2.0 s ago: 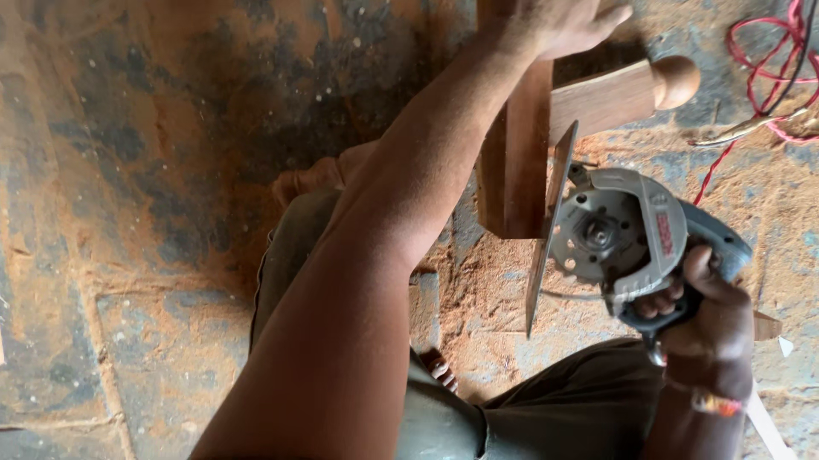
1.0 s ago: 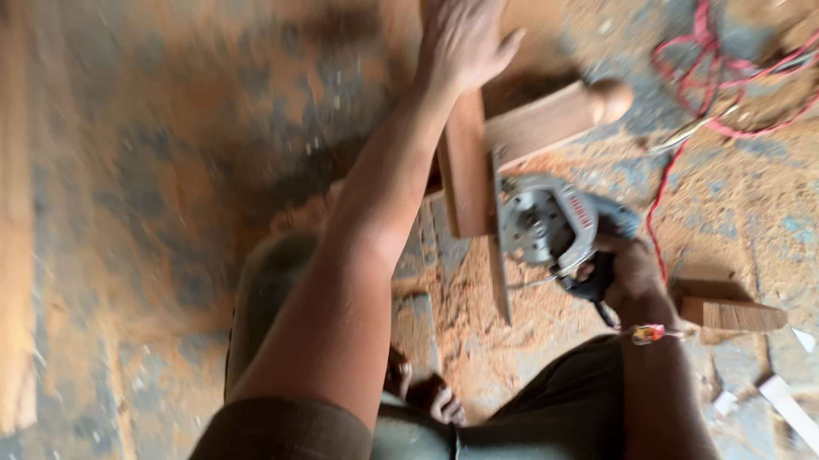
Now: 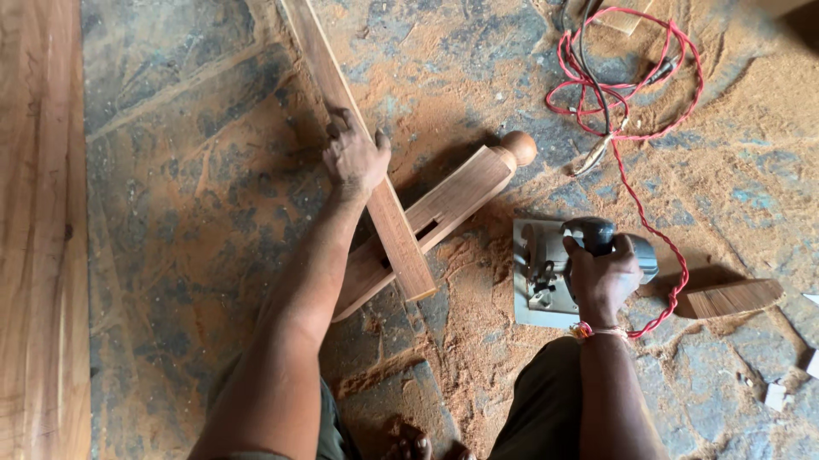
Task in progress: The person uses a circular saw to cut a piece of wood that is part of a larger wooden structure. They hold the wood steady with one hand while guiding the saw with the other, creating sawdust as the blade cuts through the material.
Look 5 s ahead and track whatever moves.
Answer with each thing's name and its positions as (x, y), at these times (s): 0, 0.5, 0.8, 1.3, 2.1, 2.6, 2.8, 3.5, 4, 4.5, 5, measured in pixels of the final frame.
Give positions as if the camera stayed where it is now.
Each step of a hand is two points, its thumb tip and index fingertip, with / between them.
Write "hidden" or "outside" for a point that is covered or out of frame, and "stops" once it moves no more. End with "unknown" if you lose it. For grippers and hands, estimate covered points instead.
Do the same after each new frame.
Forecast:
Bosch circular saw: (567, 266) (564, 250) (551, 245) (551, 245) (551, 245) (554, 256) (586, 243) (565, 247) (530, 245) (533, 249) (516, 238)
long wooden plank: (339, 102) (359, 119) (383, 152) (373, 141) (369, 150) (369, 150) (369, 150) (376, 145) (381, 147) (386, 145) (397, 138)
turned wooden leg with mortise slot: (422, 230) (422, 230) (422, 230) (391, 221) (363, 140) (356, 146) stops
left hand: (381, 128)/(334, 103) (386, 116)/(345, 99) (372, 275)/(328, 233) (354, 276)/(330, 237) (331, 182)/(296, 152) (359, 210)/(345, 194) (365, 183)/(354, 161) (418, 151)/(442, 167) (449, 157)/(437, 186) (459, 163)/(442, 186) (463, 154)/(445, 179)
right hand: (566, 240)/(597, 244) (562, 242)/(588, 239) (553, 221)/(605, 187) (413, 254)/(429, 212) (520, 234)/(553, 210) (593, 243)/(598, 238) (654, 247)/(639, 253) (647, 206)/(606, 230) (553, 187)/(533, 202) (551, 199)/(544, 218) (522, 222)/(531, 201)

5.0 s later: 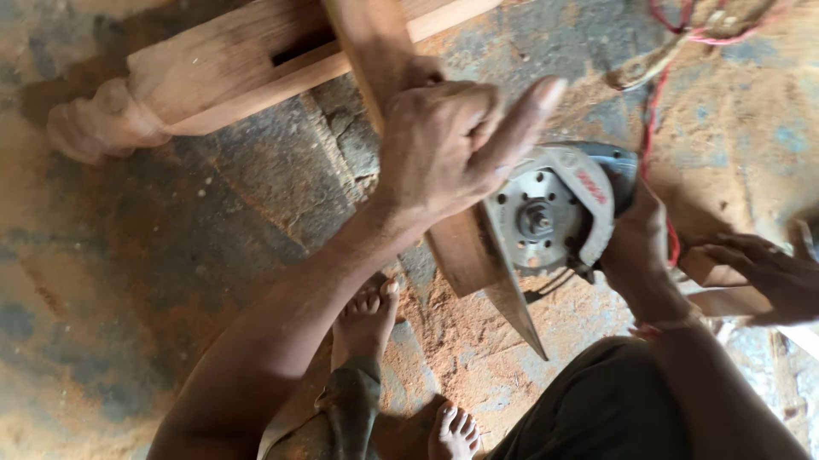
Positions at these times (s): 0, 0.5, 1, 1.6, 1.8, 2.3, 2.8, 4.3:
Bosch circular saw: (553, 217) (583, 182) (593, 207) (600, 234) (607, 238) (601, 236) (603, 238) (610, 234)
long wooden plank: (390, 64) (427, 104) stops
left hand: (545, 121)/(486, 151) (564, 119)/(527, 59) (644, 302)/(635, 238) (567, 259)/(590, 232) (569, 253)/(592, 236) (568, 257)/(587, 236) (568, 257)/(587, 237) (578, 260)/(593, 237)
right hand: (568, 199)/(578, 167) (614, 223)/(606, 223) (590, 264)/(574, 262) (573, 295)/(564, 300) (586, 293)/(591, 298) (594, 284)/(581, 295) (595, 287)/(598, 303) (605, 287)/(611, 295)

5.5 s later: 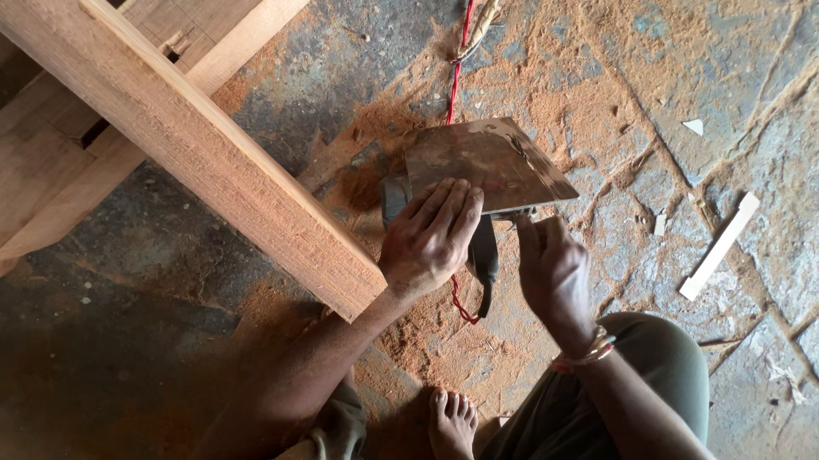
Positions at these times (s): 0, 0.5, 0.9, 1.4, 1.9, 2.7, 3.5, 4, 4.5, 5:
Bosch circular saw: (486, 181) (487, 186) (487, 184) (478, 188) (447, 177) (470, 202) (479, 216) (476, 222) (479, 217) (453, 224)
long wooden plank: (198, 147) (198, 147) (198, 147) (198, 147) (198, 147) (156, 141) outside outside outside (233, 375)
left hand: (468, 217)/(473, 193) (469, 218)/(475, 193) (469, 213)/(475, 190) (566, 375)/(583, 352) (337, 105)/(350, 83) (340, 124)/(353, 140) (310, 255)/(286, 234) (294, 248)/(284, 239) (325, 217)/(282, 233) (304, 180)/(299, 192)
right hand: (523, 226)/(531, 249) (531, 221)/(514, 245) (557, 223)/(520, 234) (493, 240)/(475, 248) (482, 221)/(513, 162) (496, 197)/(503, 174) (490, 196)/(494, 172) (466, 199)/(475, 163) (475, 177)/(489, 163) (468, 210)/(484, 168)

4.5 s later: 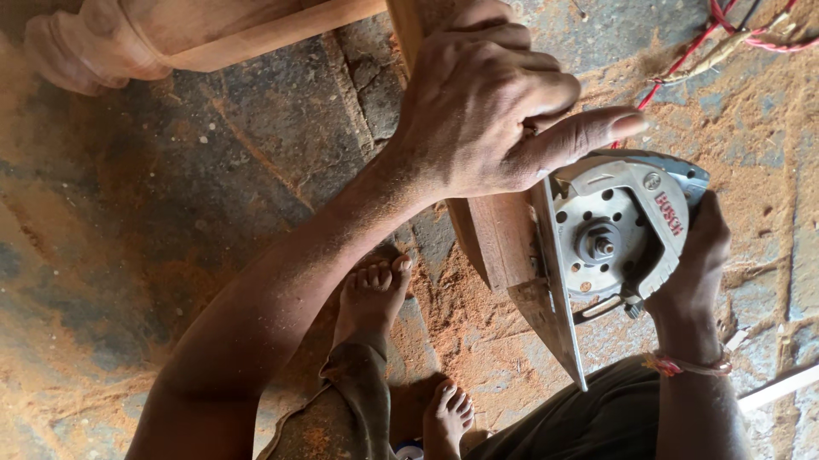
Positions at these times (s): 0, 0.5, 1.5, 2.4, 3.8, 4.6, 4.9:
Bosch circular saw: (617, 240) (593, 232) (614, 231) stops
left hand: (613, 147)/(517, 145) (578, 110)/(540, 121) (585, 109)/(520, 129) (574, 114)/(530, 133) (560, 114)/(526, 135) (558, 109)/(526, 130) (555, 108)/(524, 130)
right hand: (643, 202)/(659, 198) (622, 228)/(654, 200) (623, 304)/(611, 305) (656, 303)/(648, 290) (697, 205)/(647, 203) (690, 209)/(642, 208) (690, 202)/(638, 212)

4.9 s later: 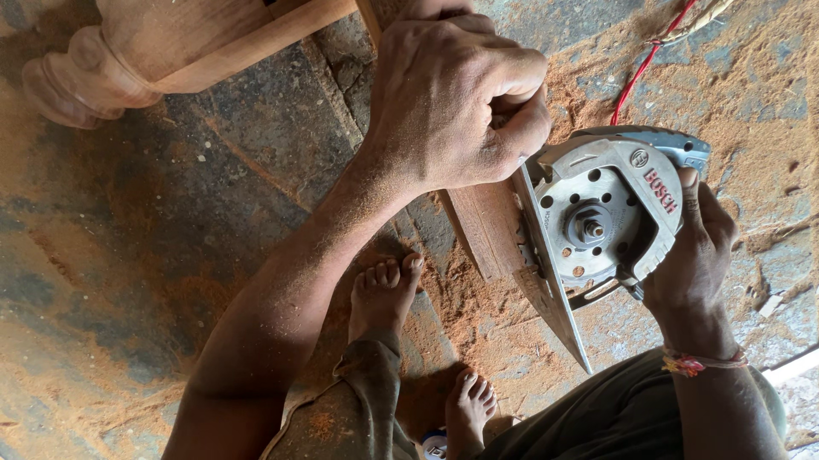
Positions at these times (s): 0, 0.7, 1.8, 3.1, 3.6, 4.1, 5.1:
right hand: (694, 173)/(641, 189) (696, 176)/(642, 185) (687, 179)/(642, 185) (715, 172)/(683, 168) (659, 183)/(646, 173) (649, 184)/(645, 170) (642, 186)/(639, 171)

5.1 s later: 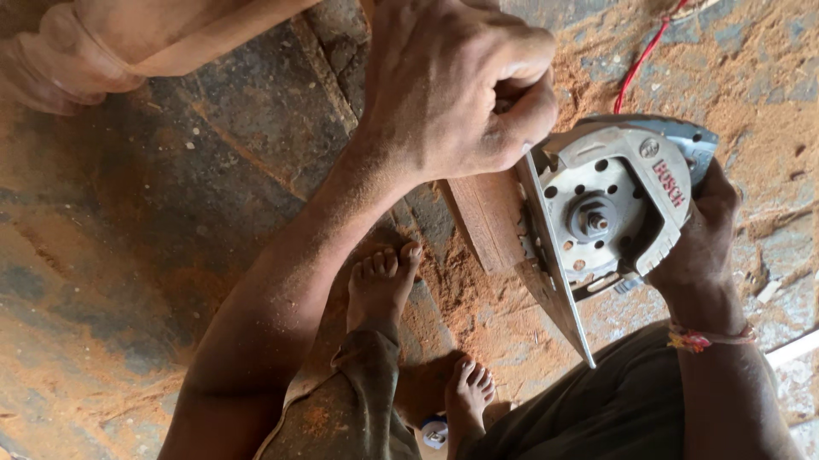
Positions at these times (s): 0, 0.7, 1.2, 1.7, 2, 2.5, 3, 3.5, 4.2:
right hand: (651, 170)/(648, 154) (683, 163)/(667, 151) outside/(670, 81) (798, 153)/(724, 147) (631, 286)/(611, 272) (627, 287)/(653, 269) (761, 214)/(735, 209) (714, 131)/(632, 154) (720, 135)/(646, 141)

